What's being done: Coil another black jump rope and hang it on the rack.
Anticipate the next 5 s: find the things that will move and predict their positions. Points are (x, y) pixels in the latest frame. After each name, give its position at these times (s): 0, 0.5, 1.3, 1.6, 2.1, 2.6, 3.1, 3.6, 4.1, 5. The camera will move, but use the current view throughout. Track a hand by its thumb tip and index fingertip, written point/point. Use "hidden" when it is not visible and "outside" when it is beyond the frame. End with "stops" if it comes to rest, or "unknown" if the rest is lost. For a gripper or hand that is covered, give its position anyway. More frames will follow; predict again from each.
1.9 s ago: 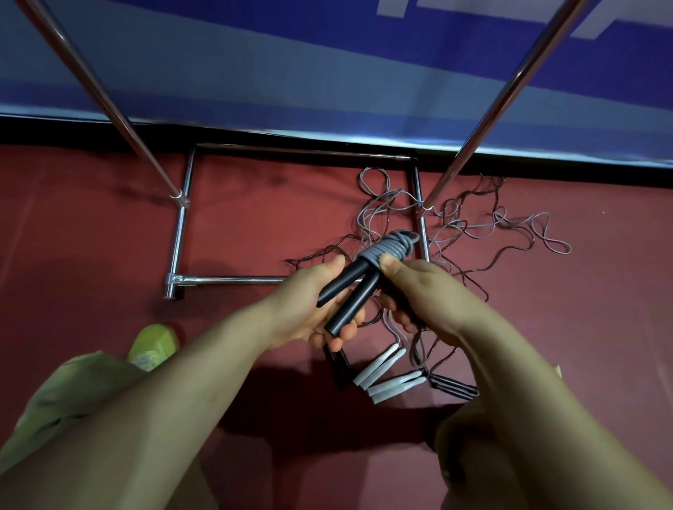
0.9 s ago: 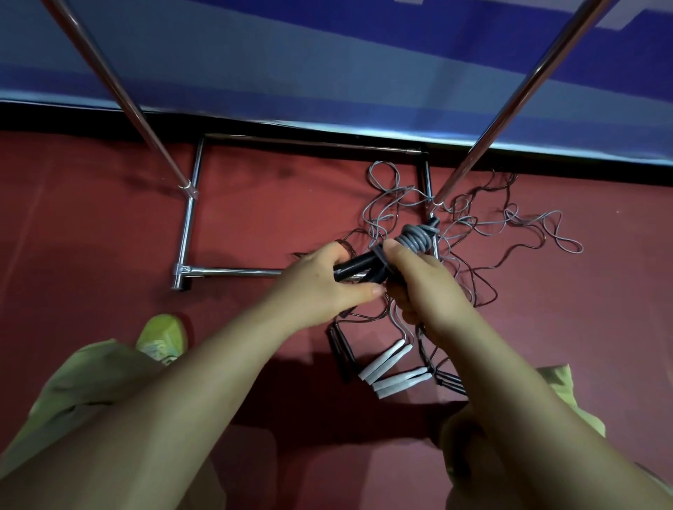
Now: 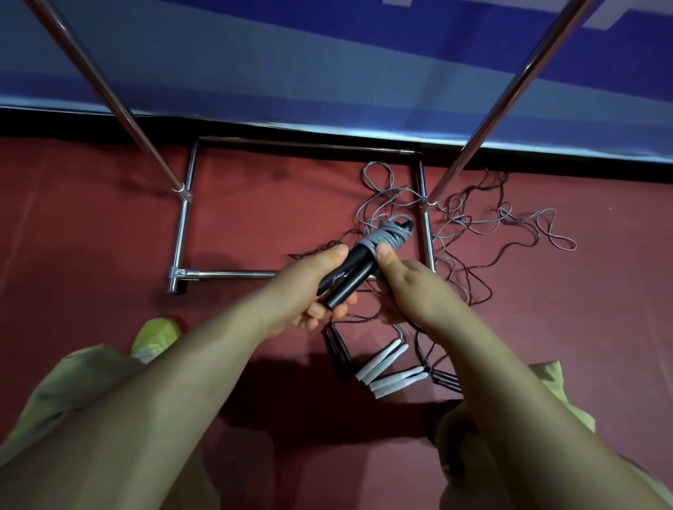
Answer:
jump rope with black handles and gray cord: (368, 257) (369, 249) (379, 246) (371, 254) (371, 239) (388, 248) (390, 242) (377, 245) (387, 243) (364, 249)
left hand: (346, 244)/(356, 301) (355, 269)/(338, 265) (344, 232)/(372, 311) (341, 241)/(354, 316) (350, 243)/(331, 284) (369, 279)/(360, 300) (356, 238)/(378, 314) (343, 239)/(359, 294) (374, 266)/(351, 270) (346, 239)/(368, 313)
right hand: (374, 242)/(385, 292) (373, 238)/(351, 276) (381, 230)/(361, 276) (377, 238)/(379, 293) (376, 231)/(366, 289) (374, 232)/(385, 273) (392, 210)/(400, 261) (383, 224)/(381, 292) (369, 222)/(380, 278) (366, 231)/(372, 288)

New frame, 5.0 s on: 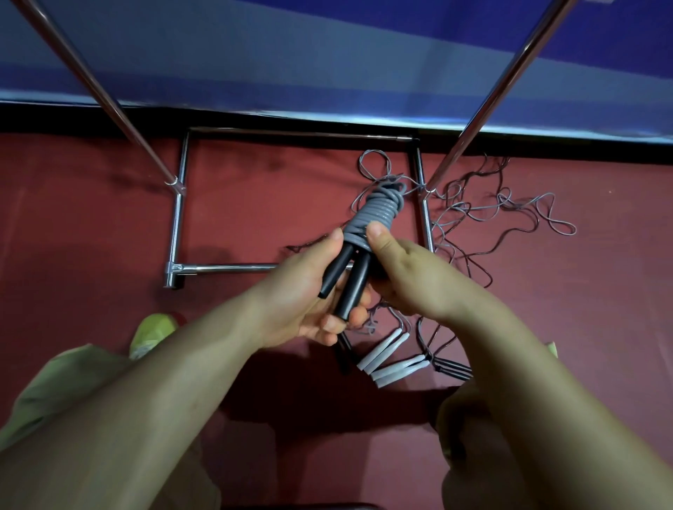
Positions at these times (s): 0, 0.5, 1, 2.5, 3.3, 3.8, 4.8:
jump rope with black handles and gray cord: (364, 238) (360, 236) (375, 235) (364, 232) (362, 242) (366, 249) (332, 217)
left hand: (345, 227)/(370, 303) (346, 244)/(360, 291) (358, 257)/(338, 261) (332, 219)/(355, 287) (334, 234)/(343, 282) (350, 262)/(331, 265) (311, 214)/(327, 253)
right hand: (366, 219)/(373, 277) (368, 224)/(368, 283) (363, 216)/(339, 269) (367, 222)/(373, 286) (357, 237)/(376, 303) (357, 232)/(347, 287) (372, 238)/(371, 267)

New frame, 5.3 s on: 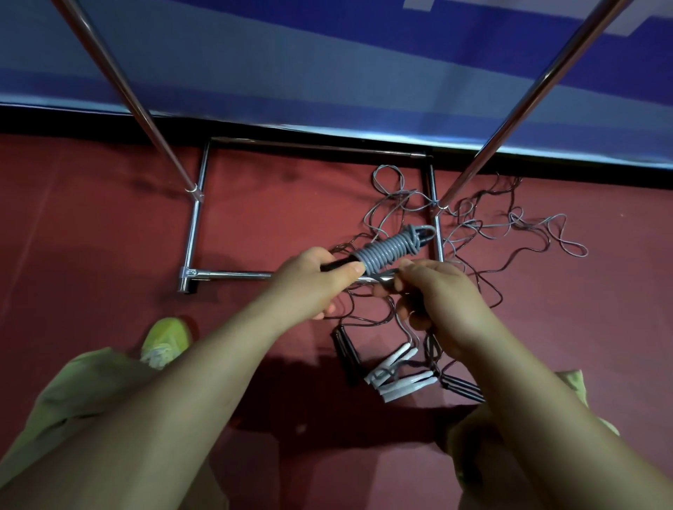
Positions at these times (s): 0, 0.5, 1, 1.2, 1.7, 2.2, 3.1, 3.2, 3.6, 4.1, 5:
jump rope with black handles and gray cord: (376, 256) (389, 252) (392, 257) (383, 257) (380, 277) (396, 277) (410, 293) (411, 290) (400, 279) (419, 303) (409, 283)
left hand: (360, 261)/(347, 269) (385, 287)/(349, 266) (362, 242)/(405, 330) (361, 241)/(375, 313) (373, 278)/(349, 310) (370, 260)/(405, 353) (392, 280)/(402, 344) (394, 276)/(401, 335) (396, 279)/(377, 299) (424, 321)/(395, 328) (395, 255)/(399, 320)
right hand: (398, 262)/(400, 285) (394, 246)/(391, 270) (405, 249)/(423, 274) (387, 247)/(390, 272) (378, 264)/(372, 309) (386, 257)/(392, 295) (418, 281)/(434, 336) (420, 277)/(436, 333) (402, 264)/(397, 319) (424, 286)/(448, 320) (425, 281)/(444, 320)

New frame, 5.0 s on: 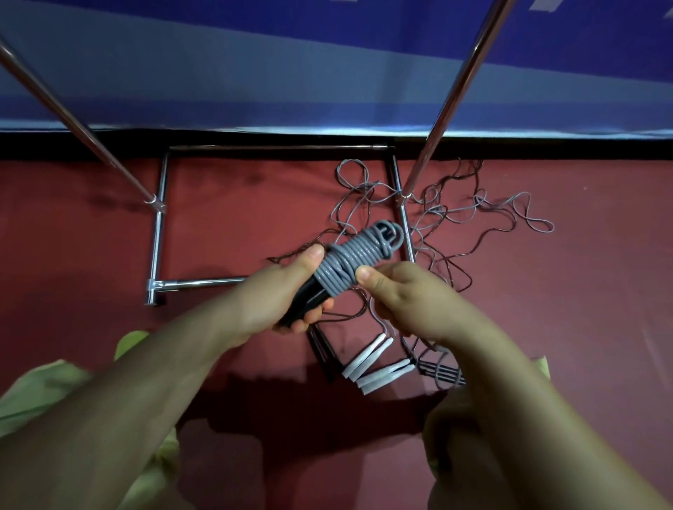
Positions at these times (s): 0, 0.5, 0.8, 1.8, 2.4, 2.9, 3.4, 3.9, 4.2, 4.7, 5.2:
jump rope with black handles and gray cord: (340, 269) (339, 275) (346, 284) (341, 283) (344, 283) (336, 306) (325, 296) (331, 277) (335, 273) (329, 317) (316, 302)
left hand: (321, 243)/(334, 307) (339, 291)/(322, 290) (353, 313)/(342, 307) (326, 273)/(339, 311) (349, 300)/(331, 294) (326, 266)/(349, 350) (314, 258)/(342, 317) (325, 273)/(327, 297) (343, 289)/(340, 276) (341, 270)/(373, 351) (317, 258)/(328, 330)
right hand: (355, 266)/(379, 303) (345, 260)/(354, 296) (356, 281)/(370, 295) (354, 255)/(376, 300) (348, 252)/(375, 286) (349, 287)/(351, 292) (344, 271)/(353, 308) (343, 262)/(353, 313) (349, 252)/(375, 294) (361, 304)/(345, 309) (345, 281)/(359, 307)

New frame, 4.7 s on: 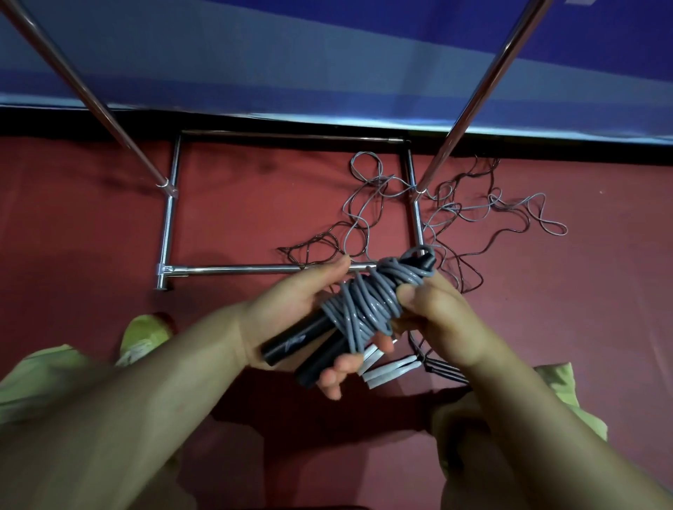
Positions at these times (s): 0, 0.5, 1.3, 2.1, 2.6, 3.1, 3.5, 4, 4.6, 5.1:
jump rope with black handles and gray cord: (357, 310) (342, 294) (345, 291) (326, 282) (333, 296) (334, 305) (336, 306) (338, 314) (336, 322) (329, 297)
left hand: (374, 263)/(404, 347) (346, 250)/(352, 323) (370, 303)/(356, 269) (337, 265)/(351, 257) (350, 282)/(358, 274) (365, 302)/(368, 253) (359, 296)/(367, 248) (369, 309)/(377, 263) (367, 320)/(381, 271) (345, 276)/(354, 254)
right hand: (392, 298)/(371, 302) (373, 274)/(383, 301) (369, 269)/(349, 306) (384, 282)/(385, 275) (382, 266)/(376, 259) (376, 260)/(387, 258) (375, 271)/(367, 263) (374, 281)/(379, 290) (368, 285)/(376, 291) (376, 281)/(364, 248)

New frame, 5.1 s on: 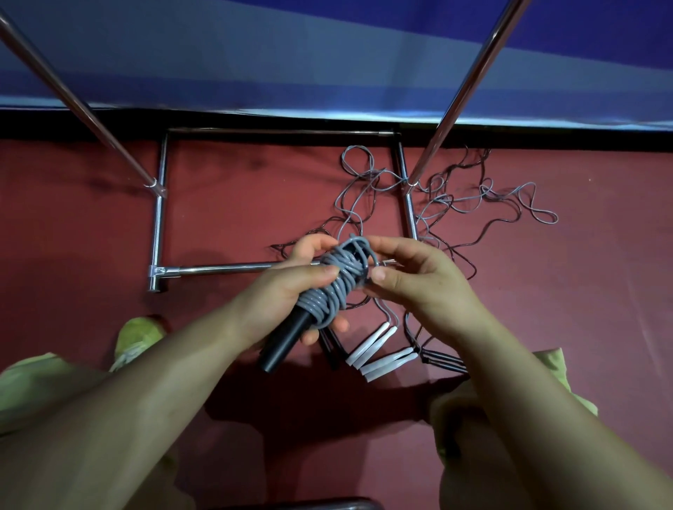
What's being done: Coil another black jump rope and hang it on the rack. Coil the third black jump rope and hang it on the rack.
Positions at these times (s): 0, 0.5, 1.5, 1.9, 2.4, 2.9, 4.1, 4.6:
jump rope with black handles and gray cord: (323, 294) (323, 302) (338, 314) (337, 309) hidden hidden hidden hidden
left hand: (338, 272)/(347, 251) (339, 280)/(352, 263) (342, 285)/(366, 313) (372, 313)/(368, 317) unknown
right hand: (369, 277)/(356, 243) (361, 275)/(353, 267) (386, 243)/(389, 255) (391, 239)/(383, 222) unknown

